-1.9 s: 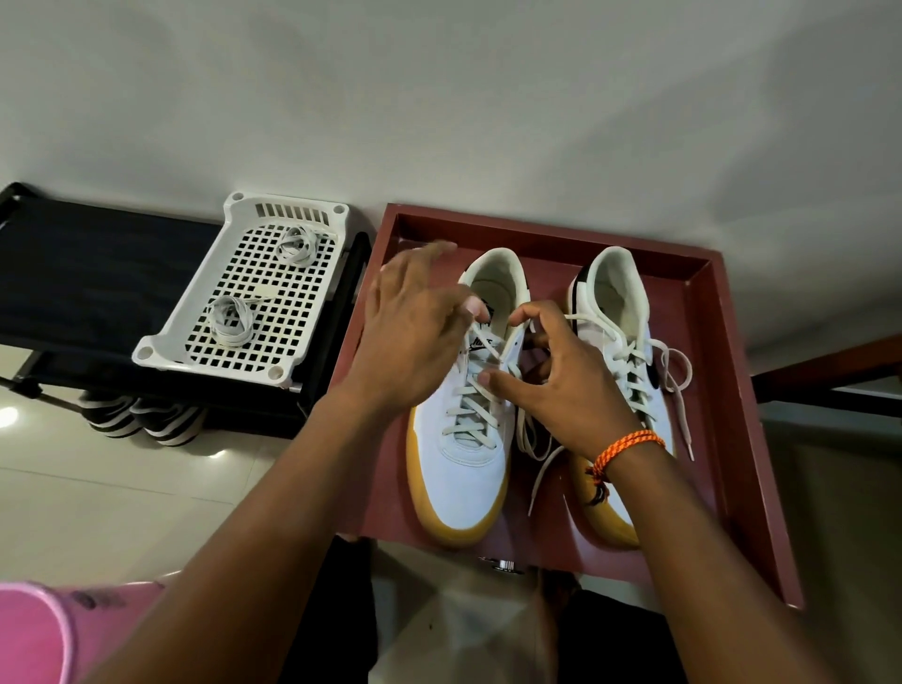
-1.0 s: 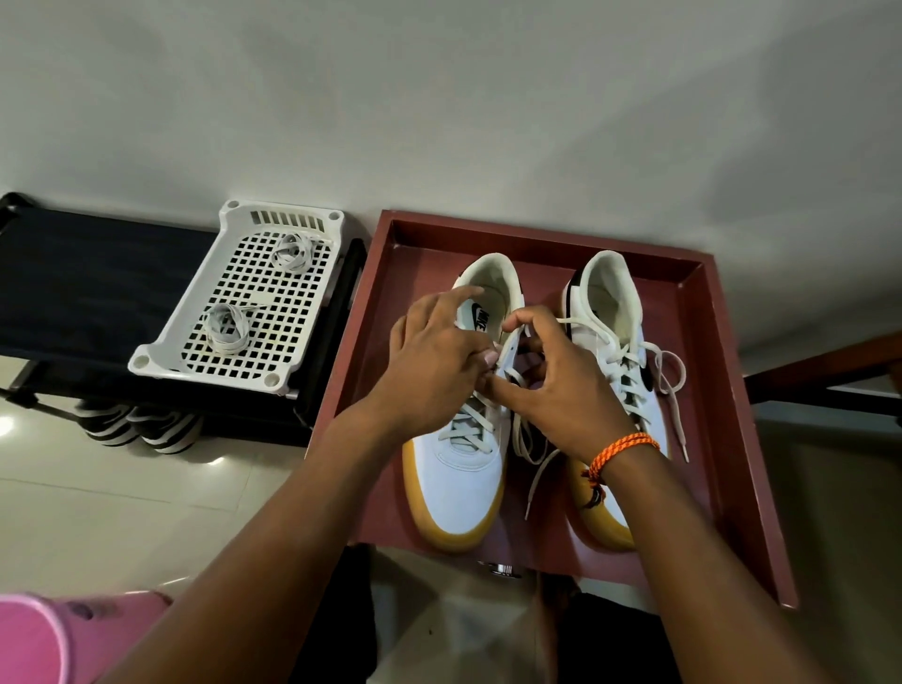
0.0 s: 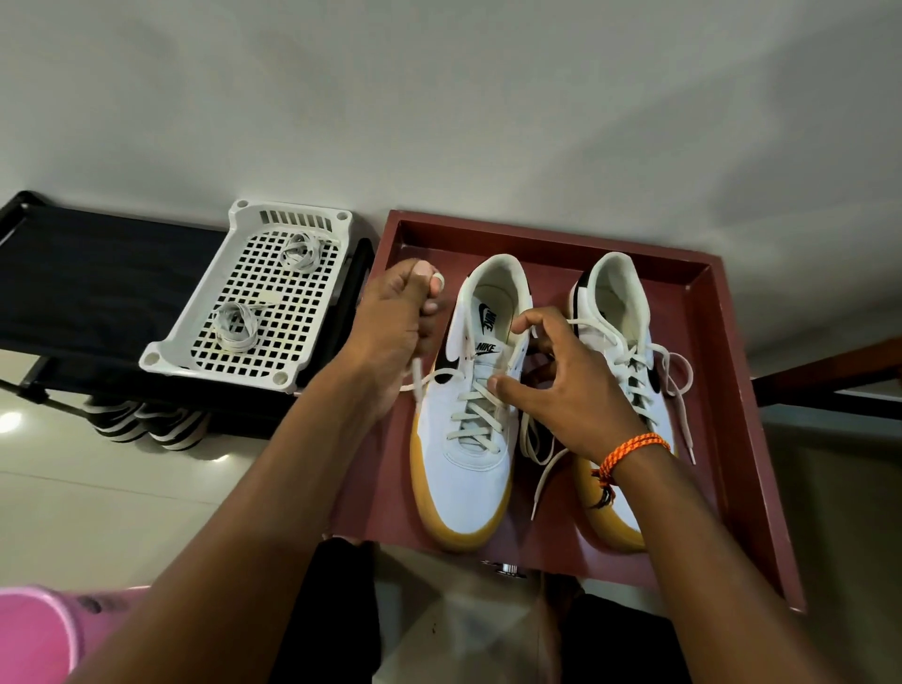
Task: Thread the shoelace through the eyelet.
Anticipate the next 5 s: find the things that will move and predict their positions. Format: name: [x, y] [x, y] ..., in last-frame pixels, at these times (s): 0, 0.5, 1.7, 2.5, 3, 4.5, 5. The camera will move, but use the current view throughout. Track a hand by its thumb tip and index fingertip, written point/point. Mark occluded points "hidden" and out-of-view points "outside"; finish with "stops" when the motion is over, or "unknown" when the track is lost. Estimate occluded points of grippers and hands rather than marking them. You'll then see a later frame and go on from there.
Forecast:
white shoelace: [476, 395] [472, 399] [472, 393] [472, 391] [461, 392] [459, 391] [472, 388]
left hand: [426, 276]/[436, 296] [451, 306]/[442, 315] [456, 334]/[450, 335] stops
right hand: [489, 381]/[516, 332] [484, 371]/[490, 330] [497, 357]/[502, 370] [496, 354]/[499, 365] [472, 376]/[468, 388] [472, 370]/[458, 374] [508, 343]/[478, 344]

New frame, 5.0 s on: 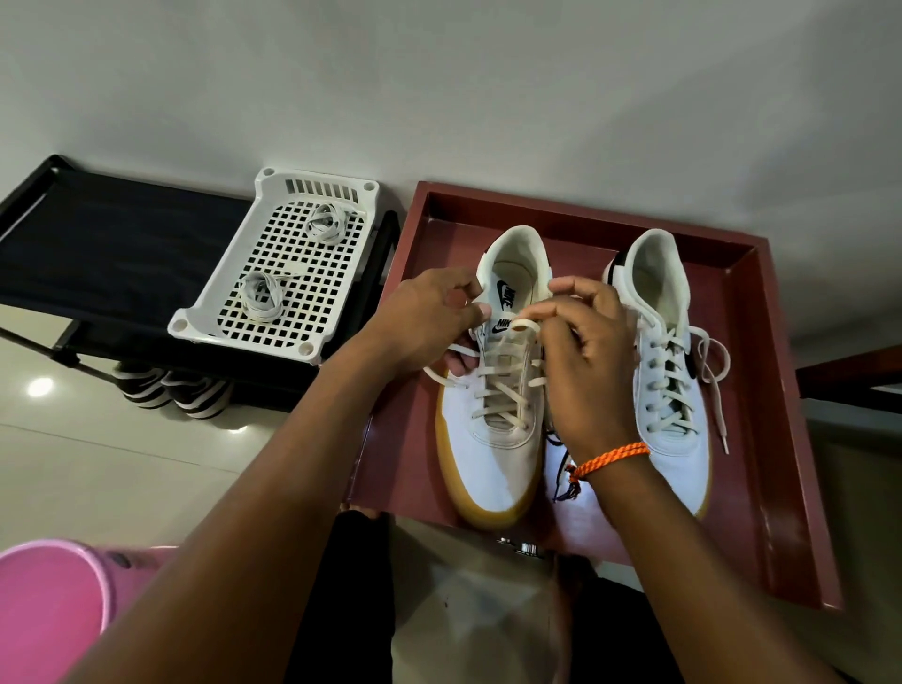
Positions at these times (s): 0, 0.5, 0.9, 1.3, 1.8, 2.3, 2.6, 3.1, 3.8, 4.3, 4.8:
white shoelace: [505, 364] [506, 362] [485, 365] [509, 358] [545, 381] [509, 384] [513, 375] [509, 355] [509, 351] [508, 358] [509, 372]
left hand: [484, 309]/[482, 306] [495, 307]/[484, 311] [486, 305]/[477, 309] [481, 310]/[481, 312] [490, 309]/[477, 309] [516, 326]/[506, 364] [524, 332]/[510, 374] [494, 275]/[496, 291] [468, 292]/[494, 285] [501, 298]/[509, 319] [523, 331]/[525, 347]
right hand: [545, 318]/[513, 319] [530, 320]/[520, 340] [493, 350]/[491, 362] [547, 308]/[532, 328] [593, 318]/[599, 342] [525, 378]/[527, 276] [500, 401]/[527, 294] [506, 373]/[542, 279] [514, 368]/[538, 284] stops

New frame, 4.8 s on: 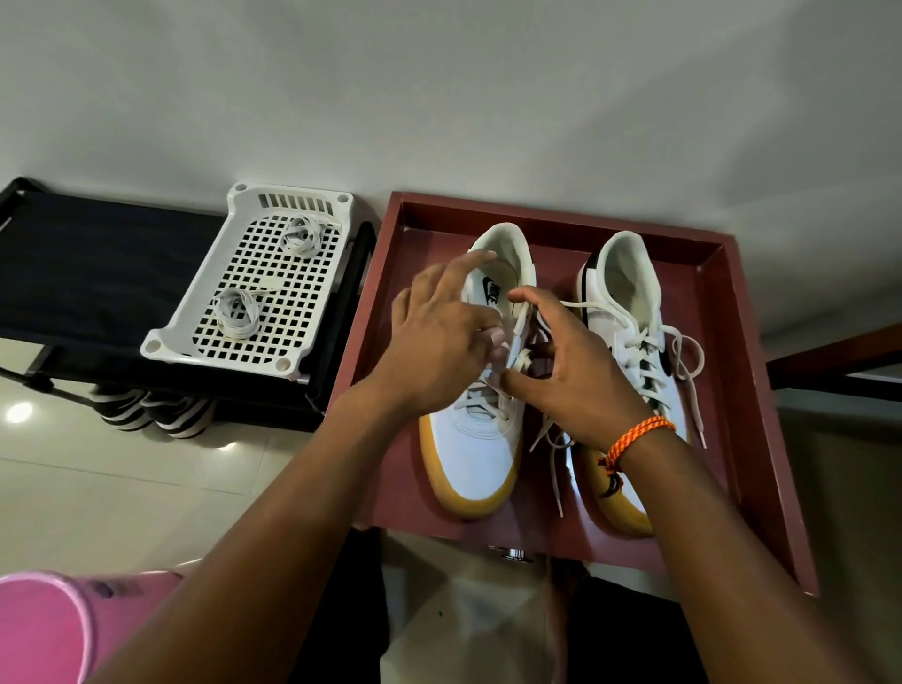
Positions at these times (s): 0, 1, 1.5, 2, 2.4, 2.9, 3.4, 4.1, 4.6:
white shoelace: [488, 378] [488, 361] [486, 365] [477, 360] [477, 364] [467, 377] [482, 392] [469, 384] [460, 379]
left hand: [499, 337]/[503, 353] [459, 291]/[482, 289] [471, 276]/[478, 304] [440, 253]/[445, 274] [454, 264]/[460, 289] [436, 291]/[445, 311] [498, 327]/[452, 307] [472, 321]/[465, 304] [467, 322]/[475, 321]
right hand: [492, 373]/[511, 289] [493, 375]/[510, 293] [491, 374]/[510, 292] [494, 375]/[511, 293] [489, 376]/[508, 292] [494, 378]/[511, 307] [500, 357]/[491, 318] [481, 367]/[488, 382] [479, 379]/[471, 387]

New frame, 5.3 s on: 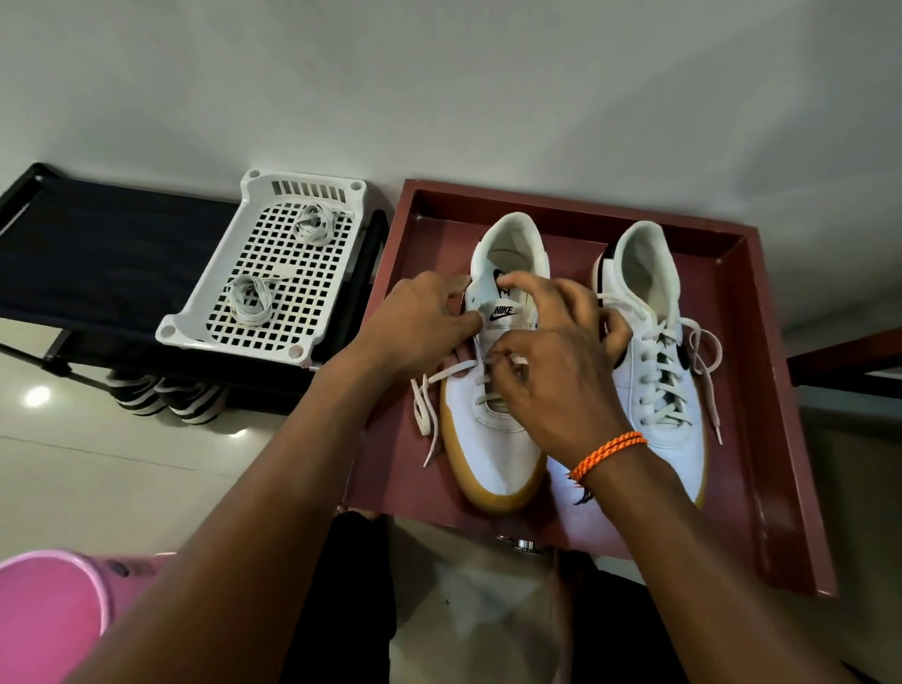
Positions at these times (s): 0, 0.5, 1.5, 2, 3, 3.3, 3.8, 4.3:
white shoelace: [481, 369] [476, 369] [511, 359] [494, 369] [493, 368] [485, 369] [482, 366] [492, 371]
right hand: [500, 363]/[499, 379] [496, 364]/[494, 382] [591, 303]/[564, 317] [513, 340]/[509, 357] [518, 347]/[496, 347] [499, 362]/[496, 377] [493, 362]/[485, 373] [509, 344]/[490, 351]

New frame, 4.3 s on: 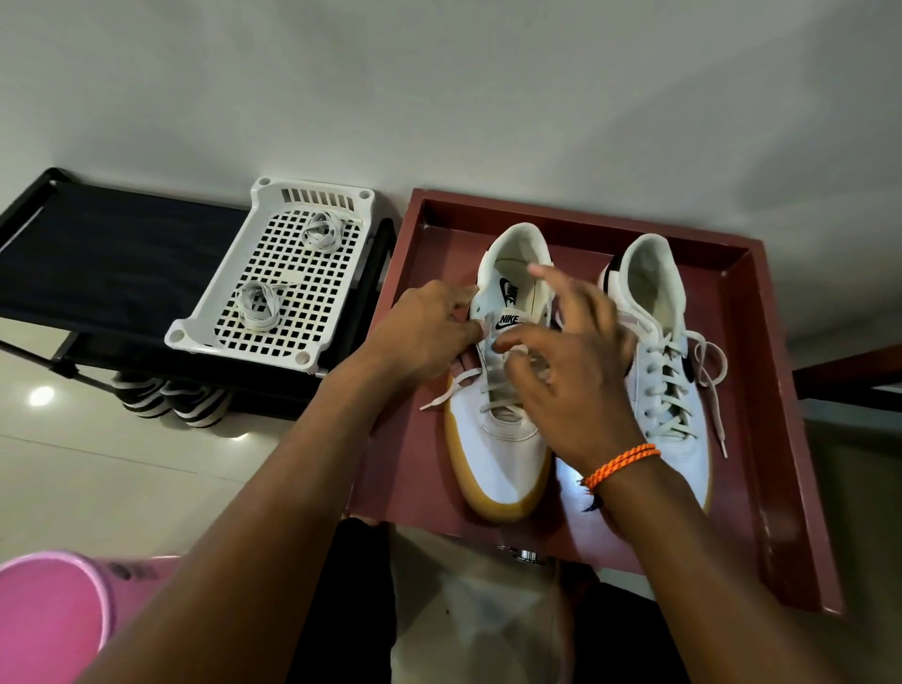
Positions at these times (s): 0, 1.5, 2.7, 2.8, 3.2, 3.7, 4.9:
white shoelace: [498, 381] [529, 385] [523, 380] [535, 379] [516, 377] [531, 383] [543, 380]
left hand: [480, 320]/[497, 317] [512, 352]/[530, 351] [496, 335]/[498, 338] [511, 363]/[517, 357] [484, 349]/[493, 356] [516, 380]/[524, 379] [523, 367]/[534, 366]
right hand: [515, 354]/[496, 360] [573, 358]/[551, 332] [516, 401]/[528, 327] [521, 400]/[528, 325] [510, 399]/[529, 335] [514, 395]/[531, 331] [523, 390]/[535, 335]

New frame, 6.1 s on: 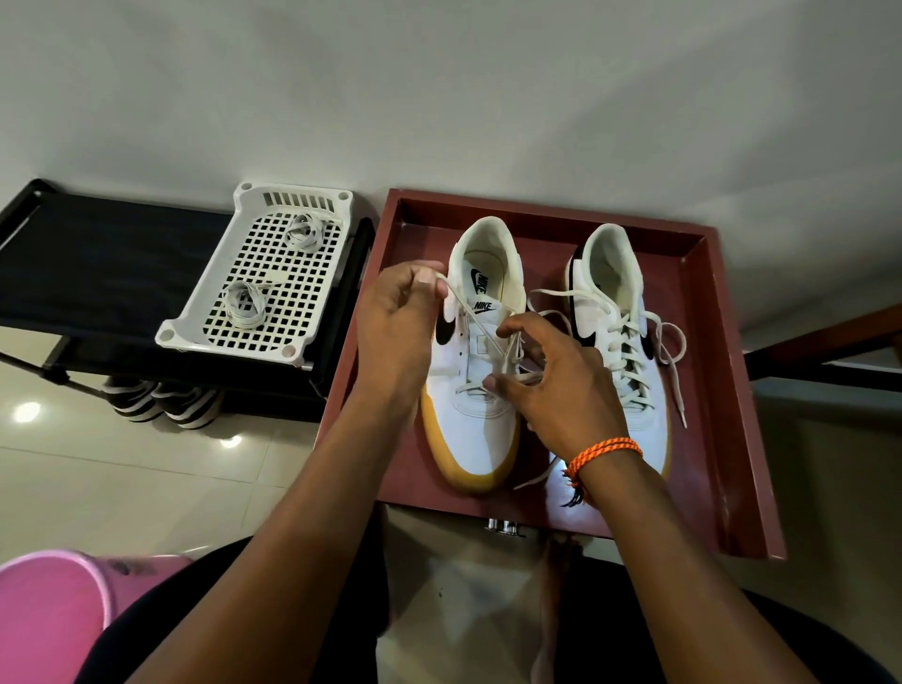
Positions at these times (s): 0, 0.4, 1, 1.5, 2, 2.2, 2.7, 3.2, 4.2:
white shoelace: [482, 346] [495, 365] [428, 356] [473, 383] [460, 380] [467, 380] [493, 387] [479, 381] [461, 382]
left hand: [423, 275]/[449, 289] [490, 331]/[488, 324] [377, 268]/[396, 275] [476, 326]/[452, 323] [448, 343]/[448, 339] [442, 343]/[444, 337] [455, 347]/[454, 336] [455, 345]/[452, 366] [446, 348]/[444, 369]
right hand: [486, 376]/[503, 329] [488, 376]/[501, 328] [489, 378]/[508, 339] [496, 357]/[493, 348] [473, 382]/[469, 392] [478, 360]/[470, 379] [529, 340]/[537, 382] [504, 340]/[497, 346] [481, 365]/[469, 364]

